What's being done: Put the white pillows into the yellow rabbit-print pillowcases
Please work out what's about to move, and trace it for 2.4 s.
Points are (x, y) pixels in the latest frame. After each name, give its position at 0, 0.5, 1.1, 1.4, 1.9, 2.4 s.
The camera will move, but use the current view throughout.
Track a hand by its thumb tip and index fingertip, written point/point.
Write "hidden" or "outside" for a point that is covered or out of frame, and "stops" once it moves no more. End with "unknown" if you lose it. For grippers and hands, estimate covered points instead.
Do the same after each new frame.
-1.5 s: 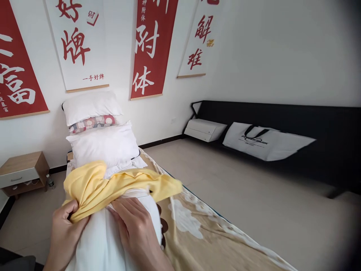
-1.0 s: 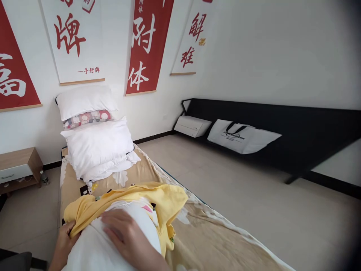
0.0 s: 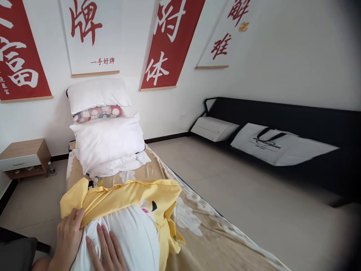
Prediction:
white pillow: (121, 241) (112, 228) (116, 226) (111, 223) (101, 217) (99, 214)
yellow rabbit-print pillowcase: (127, 198) (143, 206) (145, 206) (144, 205) (137, 209) (137, 212)
left hand: (76, 219)/(83, 213) (69, 215)/(73, 211) (77, 217)/(75, 228) (77, 215)/(76, 219) (68, 236)/(67, 233) (73, 243)/(76, 237)
right hand: (93, 258)/(89, 236) (88, 218)/(86, 201) (79, 239)/(77, 224) (90, 228)/(85, 214) (135, 230)/(128, 212) (127, 232)/(134, 231)

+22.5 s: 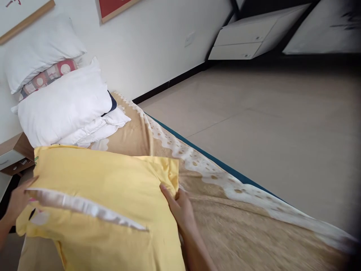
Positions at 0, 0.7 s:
white pillow: (90, 209) (85, 204)
yellow rabbit-print pillowcase: (107, 203) (98, 212)
left hand: (36, 190)/(41, 180) (26, 222)/(25, 220)
right hand: (166, 186)/(173, 195) (155, 226)/(156, 195)

